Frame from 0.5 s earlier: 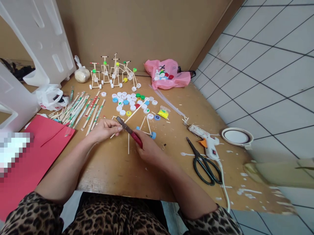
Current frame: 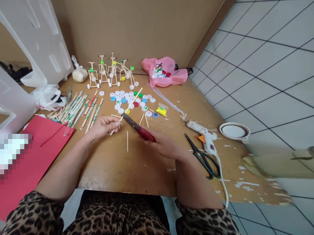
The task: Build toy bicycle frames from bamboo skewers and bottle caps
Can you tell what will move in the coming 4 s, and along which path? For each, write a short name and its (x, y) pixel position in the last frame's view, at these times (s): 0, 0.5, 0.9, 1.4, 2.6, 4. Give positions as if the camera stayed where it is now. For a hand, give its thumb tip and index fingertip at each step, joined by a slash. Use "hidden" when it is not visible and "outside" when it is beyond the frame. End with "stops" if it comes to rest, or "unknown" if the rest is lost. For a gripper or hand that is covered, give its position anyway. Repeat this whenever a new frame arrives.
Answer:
long bamboo stick: (126, 112) (120, 107) (124, 112) (128, 116) (145, 128) (136, 131)
red-handled pliers: (138, 129) (147, 129) (176, 120) (169, 124) (171, 137) (171, 137)
left hand: (125, 123)/(121, 127) (120, 119)/(120, 121) (122, 123)/(121, 125) (125, 127)/(124, 130) (131, 139)/(130, 142) (135, 135)/(132, 139)
right hand: (145, 141)/(133, 129) (154, 136)/(142, 129) (172, 129)/(167, 116) (165, 130)/(161, 123) (140, 124)/(139, 129) (130, 132)/(132, 133)

